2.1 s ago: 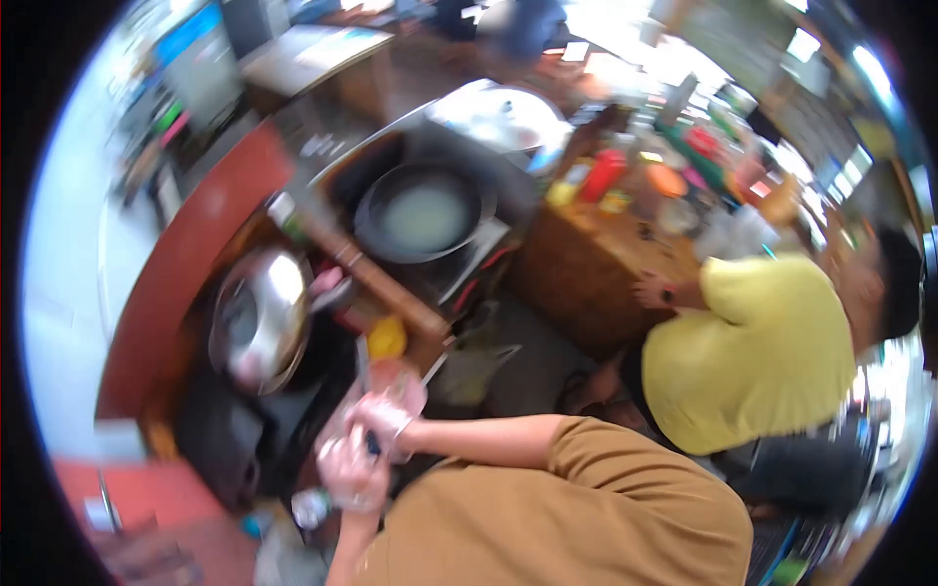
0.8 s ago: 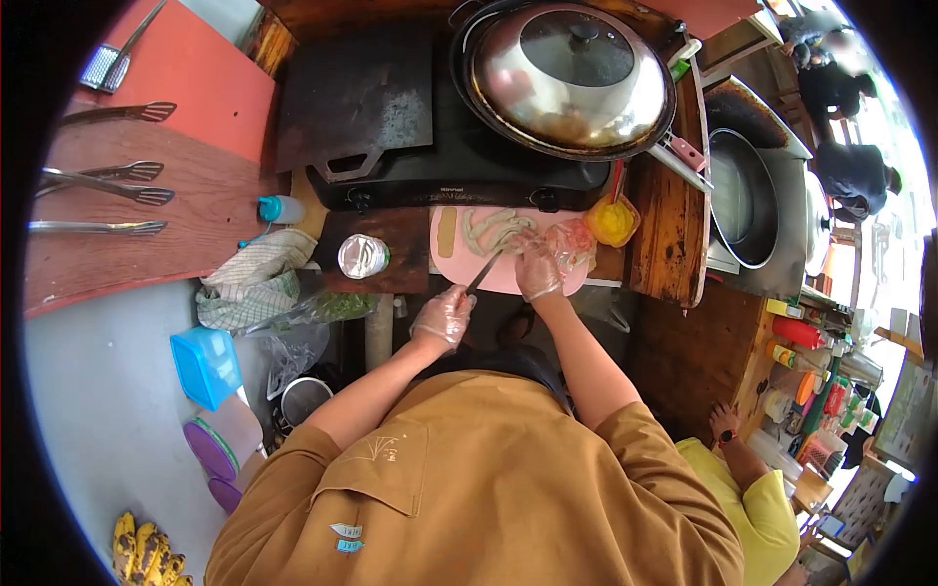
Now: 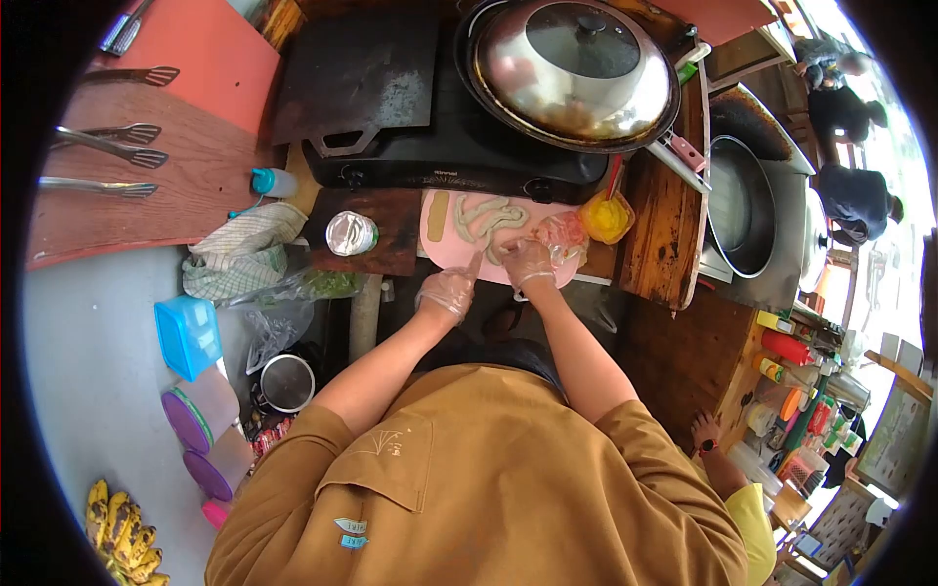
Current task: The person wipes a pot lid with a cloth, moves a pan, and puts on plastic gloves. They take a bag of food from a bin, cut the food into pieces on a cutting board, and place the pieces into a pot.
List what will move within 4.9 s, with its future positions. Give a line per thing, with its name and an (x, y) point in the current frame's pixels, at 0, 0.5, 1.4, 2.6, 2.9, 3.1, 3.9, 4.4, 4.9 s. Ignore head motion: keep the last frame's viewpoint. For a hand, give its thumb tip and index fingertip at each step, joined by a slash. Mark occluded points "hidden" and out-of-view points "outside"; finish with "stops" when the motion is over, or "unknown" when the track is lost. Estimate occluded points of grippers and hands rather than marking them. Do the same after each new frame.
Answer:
small kitchen knife: (479, 255) (484, 249) (489, 256) (491, 251) (504, 268) (494, 256) (490, 255) stops
left hand: (464, 290)/(473, 255) (464, 277)/(478, 244) (472, 283)/(483, 252) (478, 278)/(485, 250) (496, 289)/(507, 262) (485, 277)/(493, 248) (474, 281)/(488, 252) (474, 277)/(487, 249) (479, 274)/(489, 243)
right hand: (500, 251)/(504, 246) (497, 250)/(503, 246) (510, 253)/(512, 238) (517, 247)/(518, 250) (515, 217)/(523, 206) (508, 221)/(521, 212) (509, 248)/(509, 256) (515, 247)/(511, 258) (513, 257)/(512, 263)

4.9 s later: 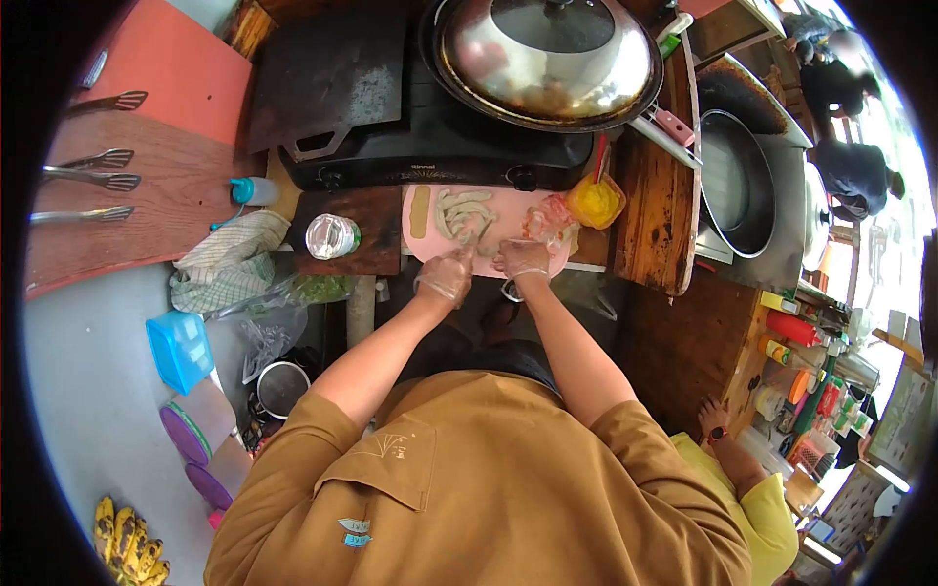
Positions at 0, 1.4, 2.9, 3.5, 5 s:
small kitchen knife: (475, 242) (472, 245) (499, 256) (505, 259) (487, 247)
left hand: (464, 268)/(472, 236) (463, 266)/(468, 236) (484, 276)/(499, 248) (498, 280)/(504, 258) (474, 267)/(489, 241)
right hand: (501, 248)/(501, 255) (500, 238)/(501, 239) (517, 261)/(523, 256) (512, 213)/(518, 205) (497, 258)/(495, 260)

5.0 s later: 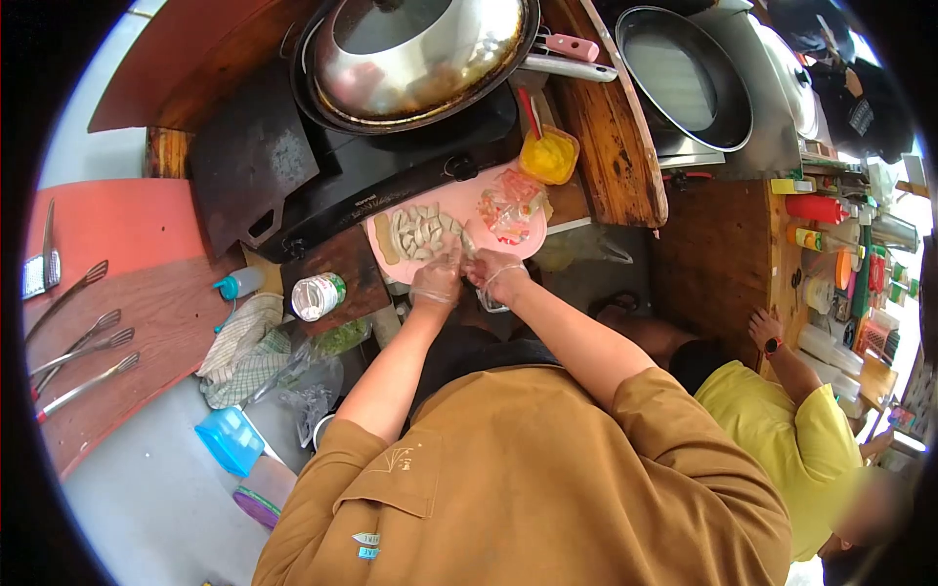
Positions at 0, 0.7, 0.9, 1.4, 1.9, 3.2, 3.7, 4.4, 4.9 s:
small kitchen knife: (459, 246) (434, 245) (395, 263) (441, 293) hidden (452, 237) (461, 232) (375, 249) (403, 234)
pale fish cake strips: (427, 233) (421, 231) (421, 231) (397, 243) (403, 247) (426, 231) (423, 232) (430, 228) (430, 228)
left hand: (454, 270)/(458, 240) (433, 261)/(432, 249) (394, 292)/(390, 277) (433, 317)/(431, 296) (461, 279)/(462, 264) (444, 263)/(448, 234) (456, 260)/(460, 230) (385, 280)/(373, 259) (407, 261)/(401, 240)
right hand: (474, 252)/(473, 255) (470, 238)/(467, 239) (468, 248)/(477, 236) (391, 224)/(389, 215) (391, 223)/(395, 219) (471, 257)/(470, 271) (474, 253)/(478, 270) (479, 253)/(476, 240) (471, 251)/(478, 248)

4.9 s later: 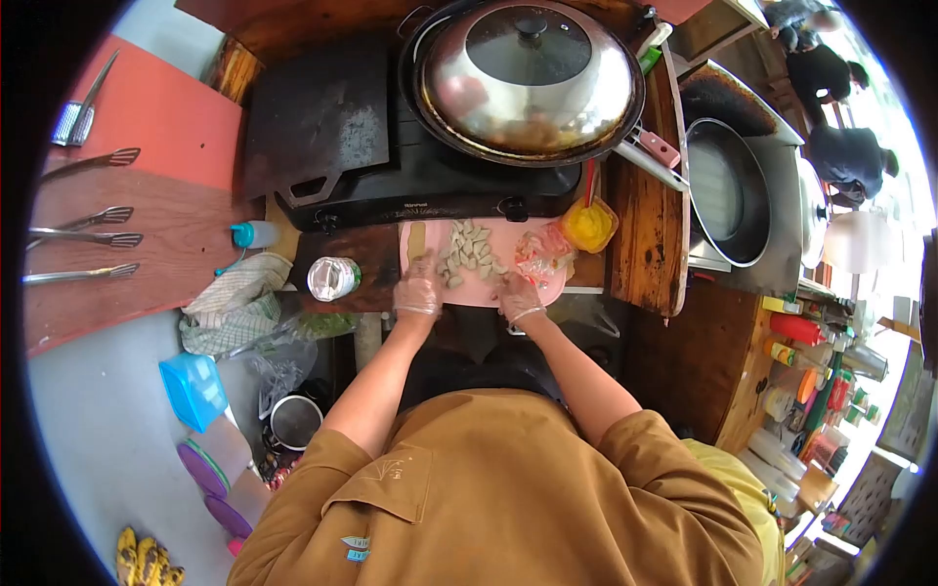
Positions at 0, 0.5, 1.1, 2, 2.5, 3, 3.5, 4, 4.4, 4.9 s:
yellow and orange food bag: hidden (385, 531) (385, 531) (379, 539) (354, 527) (372, 487) (367, 490) (368, 490) (367, 491) (373, 486)
small red plastic bag: hidden hidden hidden (337, 543) (337, 543) (337, 543) (363, 497) (349, 516) (351, 507) (355, 508)
left hand: (433, 276)/(434, 254) (418, 291)/(412, 272) (388, 521)/(385, 529) (402, 556)/(404, 553) (364, 510)/(356, 508) (360, 536)/(361, 530) (383, 501)/(384, 501) (359, 528)/(364, 530) (358, 508)/(365, 510) (350, 525)/(350, 530)
right hand: (495, 287)/(499, 285) (498, 310)/(506, 288) (421, 416)/(421, 386) (374, 487)/(373, 482) (339, 513)/(343, 509) (359, 471)/(362, 469) (359, 474)/(356, 475) (361, 474)/(361, 475) (361, 475)/(361, 476) (366, 470)/(367, 469)

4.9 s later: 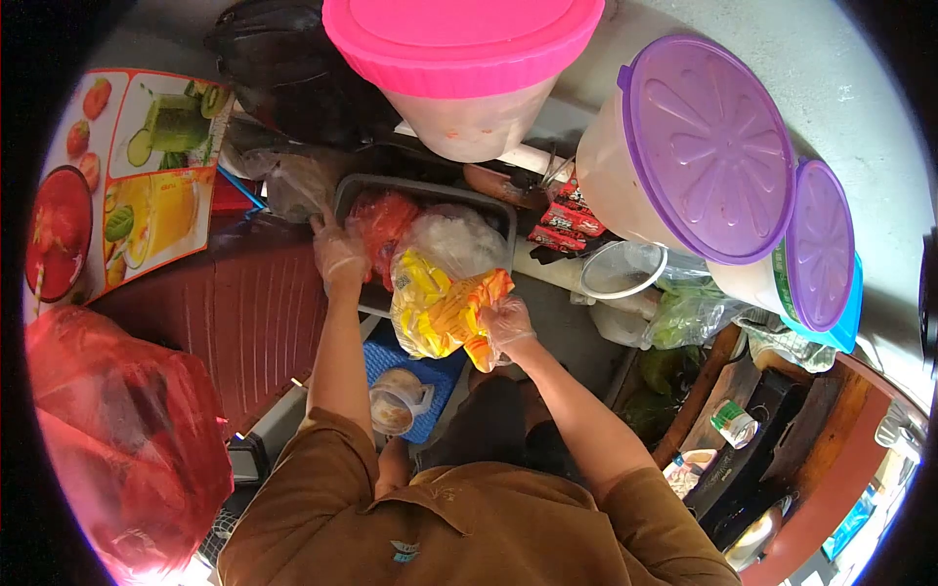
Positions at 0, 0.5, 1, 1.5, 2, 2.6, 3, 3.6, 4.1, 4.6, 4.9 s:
small red plastic bag: (380, 227) (380, 227) (375, 226) (377, 229) (370, 242) (367, 242) (361, 243) (355, 251) (359, 248) (358, 248) (371, 240)
left hand: (352, 224)/(334, 211) (342, 242)/(333, 242) (376, 248)/(372, 241) (365, 213)/(358, 202) (358, 224)/(349, 217) (370, 250)/(360, 246) (362, 251)/(354, 250) (346, 256)/(352, 251) (367, 246)/(364, 253) (391, 223)/(389, 228) (394, 229)/(392, 231)

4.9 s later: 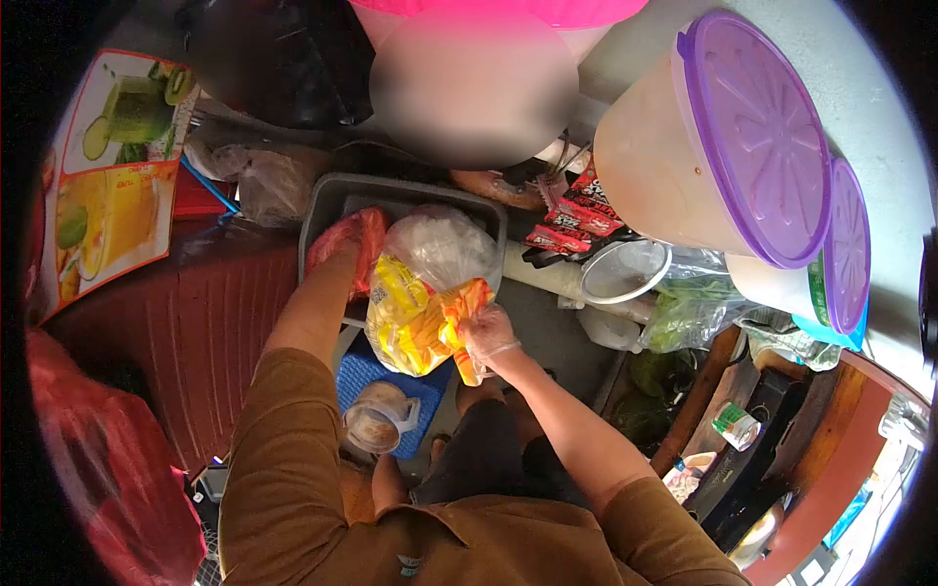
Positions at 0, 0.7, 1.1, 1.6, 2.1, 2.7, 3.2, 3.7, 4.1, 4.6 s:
yellow and orange food bag: (424, 319) (424, 316) (425, 316) (427, 314) (429, 315) (429, 311) (426, 308) (408, 287) (409, 270) (312, 274)
clear Basreng bag of white food: hidden hidden hidden hidden (340, 297) (327, 278) (312, 279) (311, 276) (287, 279) (390, 287)
left hand: (373, 232)/(372, 235) (355, 238)/(356, 238) (334, 278)/(334, 247) (350, 268)/(337, 258) (322, 269)/(311, 266) (328, 264)/(316, 254) (308, 294)/(300, 295) (310, 310)/(306, 309) (287, 337)/(277, 340) (371, 379)/(364, 378)
right hand: (458, 327)/(467, 330) (462, 325)/(473, 334) (466, 324)/(473, 331) (465, 324)/(477, 333) (465, 324)/(471, 334) (461, 321)/(470, 329) (451, 314)/(461, 322) (410, 286)/(424, 282) (396, 227)/(414, 231) (451, 244)/(388, 240)

